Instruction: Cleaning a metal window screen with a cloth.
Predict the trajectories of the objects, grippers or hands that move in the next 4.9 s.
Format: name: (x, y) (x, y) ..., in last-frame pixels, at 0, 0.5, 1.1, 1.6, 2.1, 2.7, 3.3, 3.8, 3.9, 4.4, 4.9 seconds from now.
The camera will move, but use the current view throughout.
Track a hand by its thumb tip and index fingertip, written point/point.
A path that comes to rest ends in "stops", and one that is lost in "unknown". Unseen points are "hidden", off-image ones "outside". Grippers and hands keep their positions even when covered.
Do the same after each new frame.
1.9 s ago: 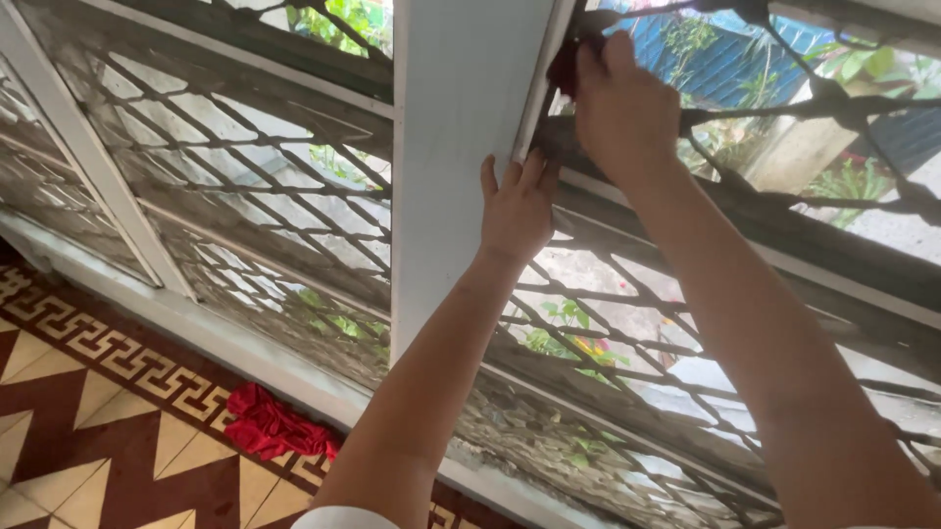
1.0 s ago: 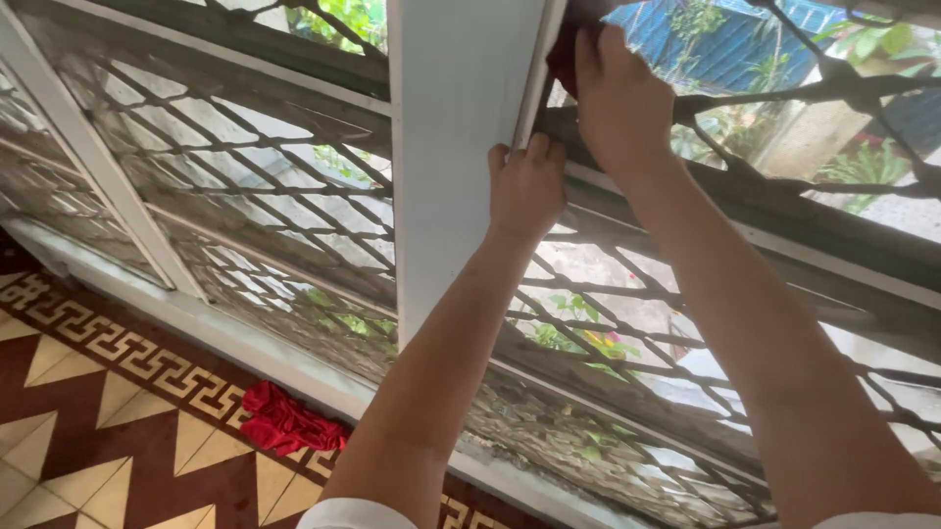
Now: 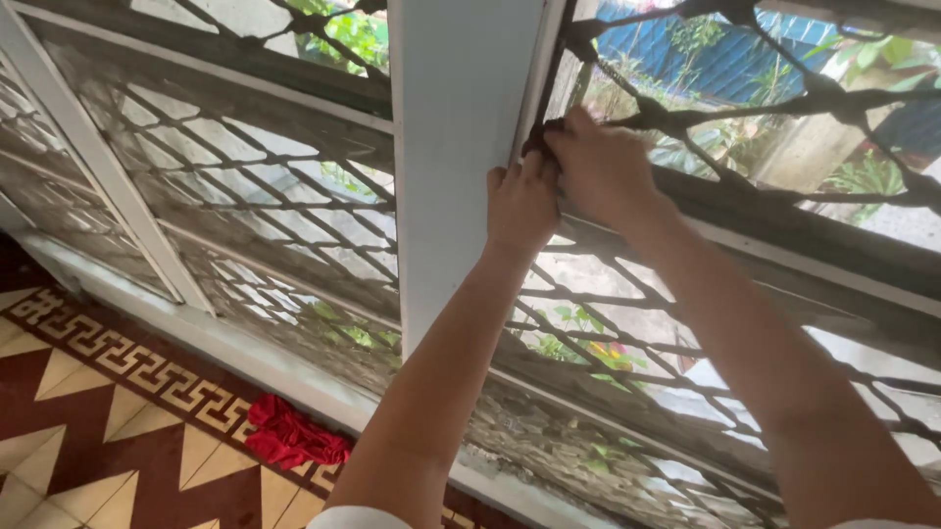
small dark maroon cloth: (540, 140) (558, 101) (564, 165) (580, 158) (604, 122) (664, 46) (627, 112) (586, 34) (600, 3) outside (546, 36)
left hand: (540, 188)/(548, 178) (541, 193)/(547, 183) (545, 197)/(550, 189) (545, 194)/(549, 184) (556, 194)/(545, 191) (558, 186)/(540, 183) (561, 180)/(547, 178) stops
right hand: (567, 158)/(553, 124) (577, 130)/(568, 100) (589, 192)/(574, 152) (615, 188)/(597, 149) (634, 152)/(611, 110) (683, 65)/(691, 27) (644, 110)/(646, 85) (616, 65)/(605, 31) (610, 9)/outside outside (580, 33)/(580, 8)

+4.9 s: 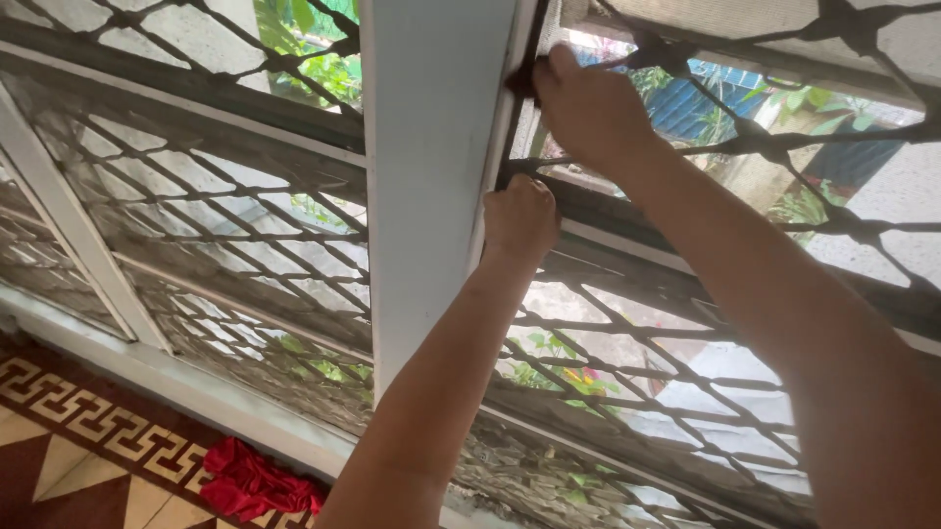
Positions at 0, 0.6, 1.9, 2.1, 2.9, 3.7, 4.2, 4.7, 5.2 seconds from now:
small dark maroon cloth: (526, 79) (533, 56) (524, 1) (532, 61) outside outside (654, 35) outside outside
left hand: (547, 204)/(532, 199) (546, 205)/(533, 202) (558, 207)/(524, 204) (556, 203)/(523, 203) (611, 175)/(603, 95) (640, 139)/(592, 38) (639, 139)/(595, 39) stops
right hand: (557, 77)/(556, 56) (560, 80)/(555, 57) (558, 38)/(554, 19) (562, 40)/(574, 32) (648, 37)/(645, 13) (689, 7)/outside (691, 31)/(686, 7) outside outside

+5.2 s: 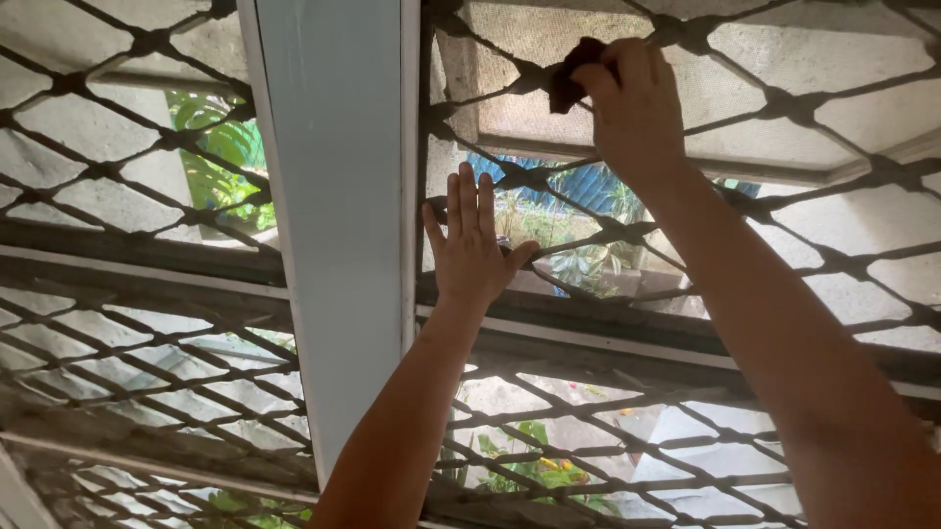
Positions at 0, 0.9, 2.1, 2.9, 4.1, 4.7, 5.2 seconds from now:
small dark maroon cloth: (575, 75) (572, 72) (517, 73) (514, 79) (545, 125) (571, 140) (590, 223)
left hand: (537, 244)/(481, 177) (537, 242)/(481, 179) (539, 240)/(483, 177) (540, 241)/(486, 178) (537, 246)/(485, 184) (539, 246)/(485, 184) (548, 285)/(519, 234)
right hand: (581, 102)/(573, 86) (588, 91)/(574, 74) (532, 97)/(518, 85) (526, 95)/(517, 88) (579, 137)/(563, 127) (593, 158)/(582, 154) (615, 239)/(603, 223)

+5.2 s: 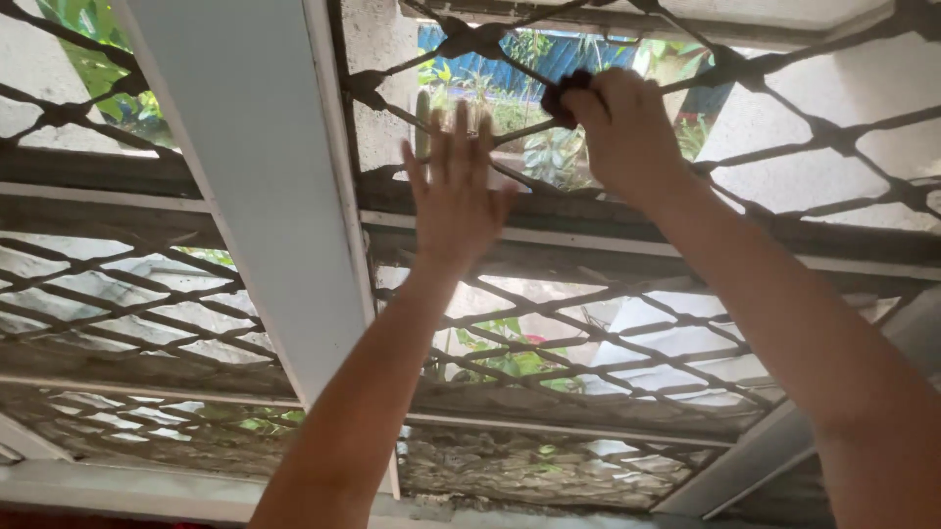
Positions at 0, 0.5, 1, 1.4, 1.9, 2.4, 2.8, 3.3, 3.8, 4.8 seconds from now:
small dark maroon cloth: (565, 97) (572, 129) (585, 112) (601, 109) (578, 65) outside outside outside outside outside
left hand: (514, 179)/(478, 116) (553, 226)/(541, 168) (554, 225)/(539, 170) (551, 224)/(535, 173) (542, 174)/(530, 119) (507, 94)/(465, 24) (516, 91)/(474, 17) (512, 88)/(472, 11) (510, 94)/(467, 27) (521, 99)/(490, 27)
right hand: (593, 117)/(579, 96) (596, 148)/(582, 132) (588, 145)/(579, 131) (611, 137)/(603, 123) (598, 76)/(596, 52) outside outside outside (439, 14)/outside outside

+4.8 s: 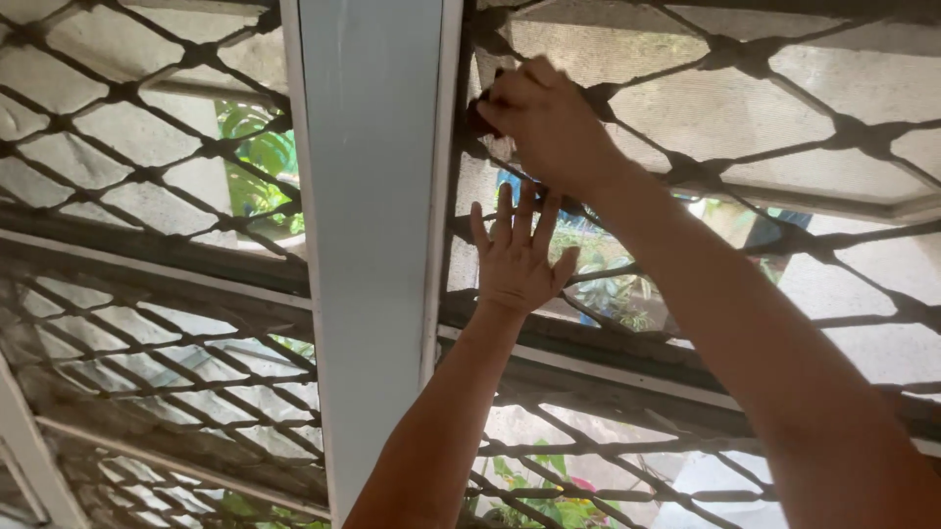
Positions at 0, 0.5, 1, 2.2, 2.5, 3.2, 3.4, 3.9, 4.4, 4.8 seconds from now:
small dark maroon cloth: (484, 112) (478, 128) (473, 160) outside (626, 2) (690, 98) (645, 171) (666, 192) (678, 187) (665, 210)
left hand: (576, 243)/(555, 192) (577, 243)/(556, 196) (575, 245)/(556, 204) (577, 230)/(555, 184) (614, 206)/(589, 147) (658, 245)/(638, 177) (669, 263)/(651, 200) (661, 269)/(645, 214) (658, 275)/(646, 221) (658, 277)/(643, 224)
right hand: (518, 160)/(488, 127) (502, 157)/(472, 139) (503, 183)/(471, 166) (646, 11)/outside (673, 27)/(627, 1) (723, 124)/(692, 100) (677, 202)/(652, 177) (686, 208)/(671, 189) (708, 220)/(681, 199) (696, 235)/(664, 221)

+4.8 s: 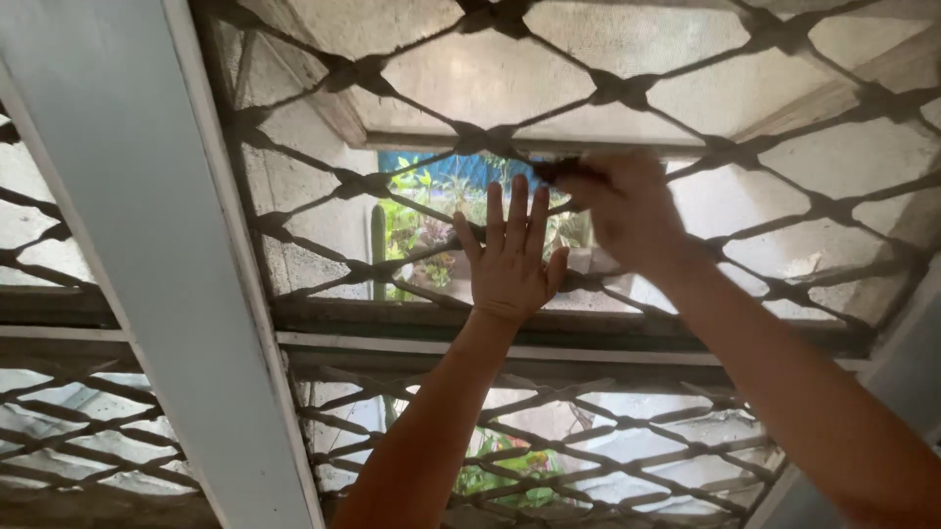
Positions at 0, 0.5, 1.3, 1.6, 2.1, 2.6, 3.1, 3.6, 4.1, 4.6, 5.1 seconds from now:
small dark maroon cloth: (557, 172) (622, 112) (577, 93) (607, 63) (556, 206) (567, 247) (546, 270) (539, 332) (564, 349) (617, 331) (670, 297)
left hand: (561, 241)/(539, 189) (561, 241)/(543, 187) (559, 242)/(538, 189) (561, 241)/(539, 189) (560, 248)/(539, 204) (552, 307)/(540, 263) (543, 343)/(530, 301) (544, 344)/(525, 320) (535, 344)/(520, 324) (550, 364)/(543, 337) (598, 388)/(602, 350)
right hand: (590, 194)/(558, 184) (625, 160)/(590, 133) (613, 107)/(590, 53) (628, 75)/(622, 41) (575, 224)/(563, 197) (590, 248)/(578, 235) (565, 285)/(554, 271) (548, 332)/(551, 329) (599, 366)/(583, 354) (645, 344)/(621, 325) (694, 319)/(681, 288)

